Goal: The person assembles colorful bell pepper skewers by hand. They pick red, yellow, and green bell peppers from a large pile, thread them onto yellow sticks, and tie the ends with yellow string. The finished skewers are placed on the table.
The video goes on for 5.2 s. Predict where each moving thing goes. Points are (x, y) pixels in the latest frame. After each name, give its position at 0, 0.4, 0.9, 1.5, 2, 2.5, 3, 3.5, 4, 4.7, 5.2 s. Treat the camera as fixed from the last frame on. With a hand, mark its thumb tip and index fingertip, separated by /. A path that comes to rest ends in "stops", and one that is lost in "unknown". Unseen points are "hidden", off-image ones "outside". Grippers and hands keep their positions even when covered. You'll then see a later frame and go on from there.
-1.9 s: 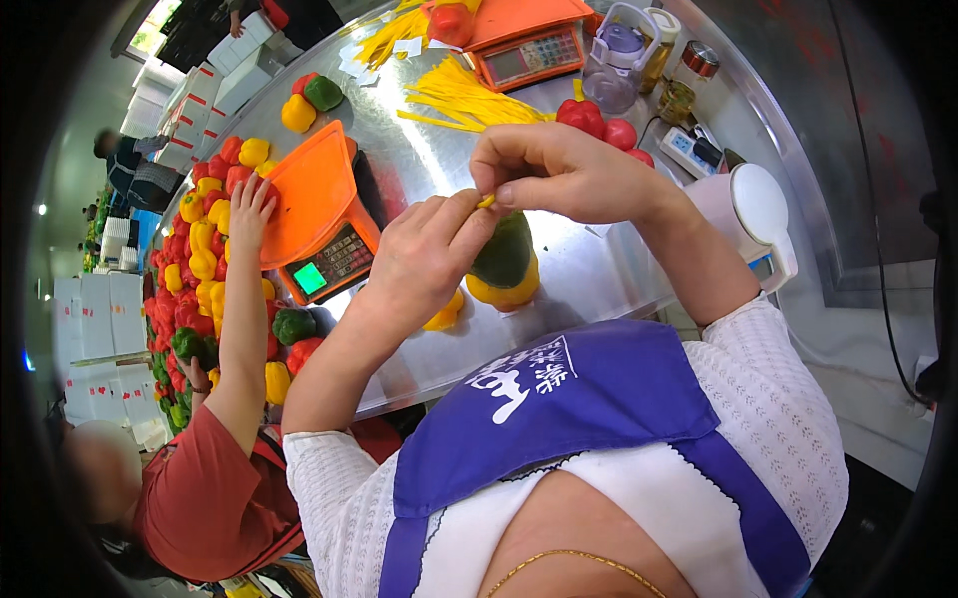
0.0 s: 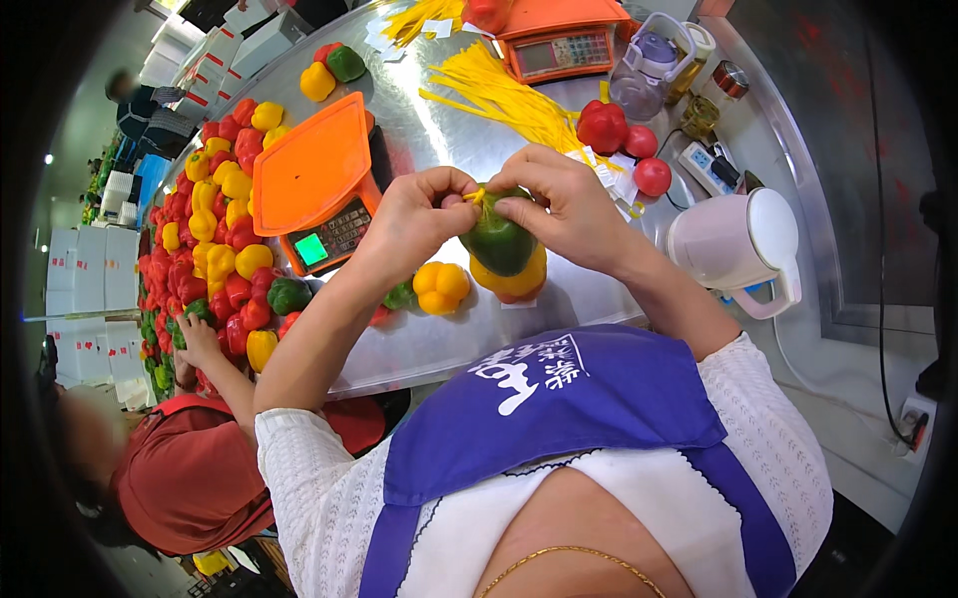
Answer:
netted bundle of three bell peppers: (506, 257) (507, 256) (505, 257) (505, 259) (509, 258) (505, 267) (494, 233) (490, 191) outside outside outside
yellow mesh sleeve with white tag: hidden hidden hidden hidden hidden hidden hidden hidden hidden (545, 96) (515, 130)
left hand: (478, 211)/(477, 204) (482, 214)/(482, 204) (478, 203)/(480, 195) (486, 209)/(481, 198) (488, 215)/(485, 206) (496, 204)/(489, 195) (519, 243)/(461, 174) (461, 157)/(444, 140) (501, 237)/(498, 222) (531, 276)/(528, 260) (360, 279)/(338, 270)
right hand: (509, 206)/(500, 187) (503, 207)/(505, 198) (504, 197)/(503, 189) (508, 202)/(503, 194) (508, 187)/(509, 178) (504, 181)/(507, 174) (519, 153)/(515, 152) (524, 229)/(504, 199) outside/(567, 0) (558, 92)/(558, 93) (485, 170)/(472, 152)

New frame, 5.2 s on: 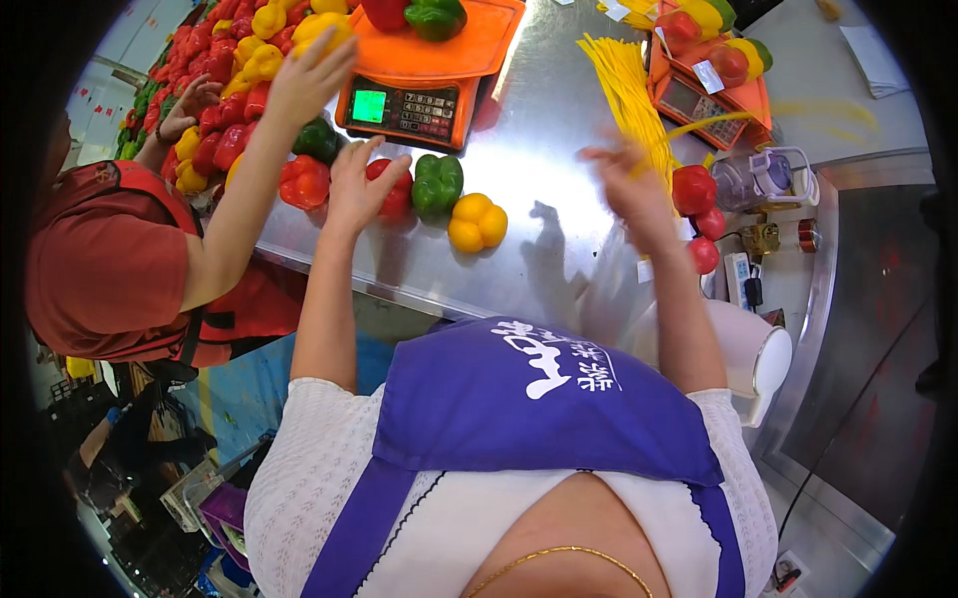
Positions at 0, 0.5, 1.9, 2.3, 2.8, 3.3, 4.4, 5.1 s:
yellow mesh sleeve with white tag: (659, 149) (580, 221) (549, 220) (602, 208) (602, 207) (601, 245) (612, 220) (605, 229)
red bell pepper: (391, 188) (488, 208) (593, 223) stops
left hand: (408, 163)/(389, 140) (507, 227)/(488, 176) (589, 160)/(596, 162) (606, 204)/(606, 198) (607, 185)/(606, 186) (595, 201)/(598, 198) (597, 207)/(599, 203) (589, 202)/(594, 198)
right hand: (612, 158)/(605, 134) (577, 221)/(568, 214) (600, 239)/(594, 229) (625, 203)/(633, 188) (621, 206)/(625, 197) (673, 189)/(662, 190) (652, 189)/(635, 185) (658, 206)/(650, 202)

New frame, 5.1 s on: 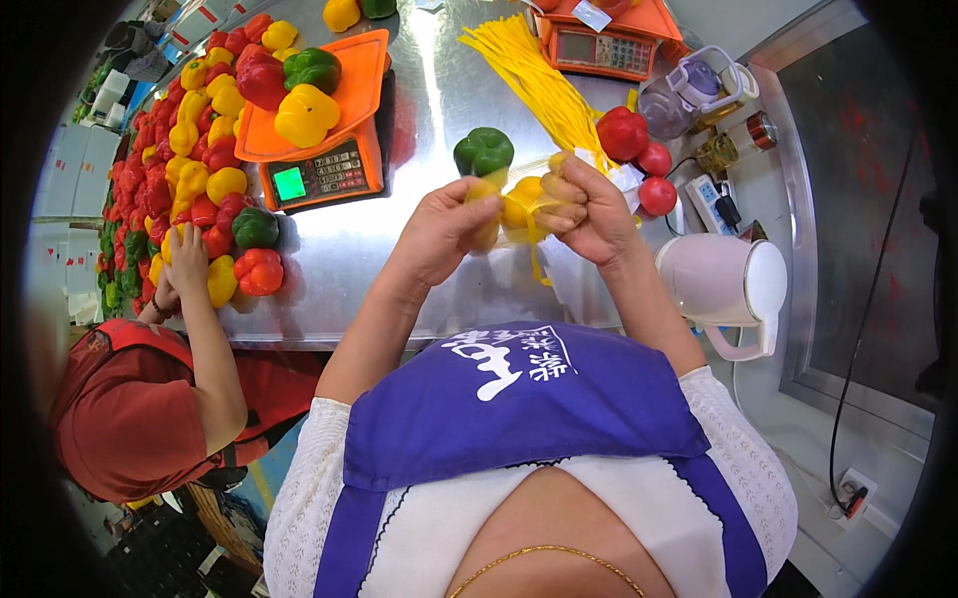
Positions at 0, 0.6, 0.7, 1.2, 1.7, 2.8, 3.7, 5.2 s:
yellow mesh sleeve with white tag: (522, 217) (516, 219) (502, 212) (509, 218) (519, 243) (470, 212) (461, 239) (537, 215)
red bell pepper: (476, 229) (476, 229) (476, 229) (476, 229) (476, 229) (476, 229) (461, 234) (546, 178)
left hand: (495, 198)/(502, 190) (488, 191)/(495, 186) (473, 174)/(483, 166) (475, 186)/(488, 179) (507, 248)/(513, 243) (449, 182)/(448, 181) (425, 216)/(436, 215) (492, 192)/(504, 193)
right hand: (567, 171)/(557, 171) (566, 181)/(553, 186) (538, 200)/(534, 205) (543, 195)/(534, 195) (557, 198)/(535, 187) (490, 211)/(487, 213) (484, 212)/(484, 226) (558, 178)/(552, 183)

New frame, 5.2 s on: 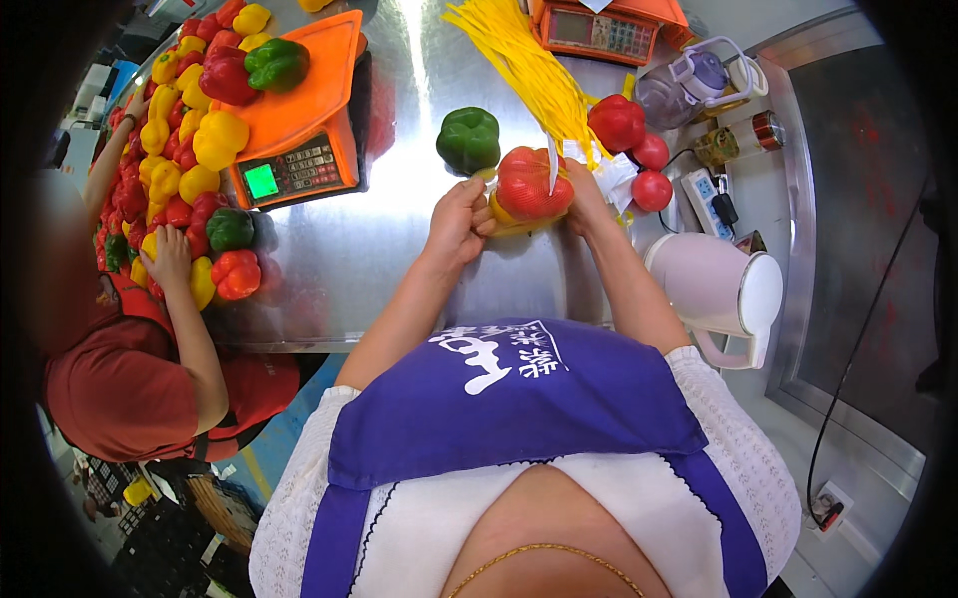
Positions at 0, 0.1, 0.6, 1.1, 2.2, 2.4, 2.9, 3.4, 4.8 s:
yellow mesh sleeve with white tag: (524, 206) (524, 206) (522, 201) (486, 116) (502, 144) (515, 150) (538, 133) (479, 252) (475, 303)
red bell pepper: (533, 182) (534, 186) (525, 212) (468, 79) (491, 100) (522, 158) (525, 421) outside outside
yellow bell pepper: (524, 215) (523, 218) (502, 215) (474, 129) (488, 149) (494, 152) (536, 207) (437, 337) (406, 387)
green bell pepper: (469, 139) (469, 139) (469, 139) (469, 139) (446, 170) (445, 151) (424, 128) (410, 462) (369, 542)
left hand: (476, 183)/(489, 183) (485, 179)/(492, 185) (482, 172)/(483, 179) (442, 98)/(446, 110) (451, 137)/(453, 148) (460, 116)/(466, 128) (478, 12)/(463, 25) (492, 219)/(491, 199) (563, 227)/(562, 202)
right hand: (547, 166)/(541, 171) (548, 166)/(543, 172) (547, 170)/(532, 163) (503, 91)/(492, 101) (502, 117)/(494, 112) (519, 104)/(516, 101) outside (527, 134)/(507, 118) (503, 194)/(490, 167)

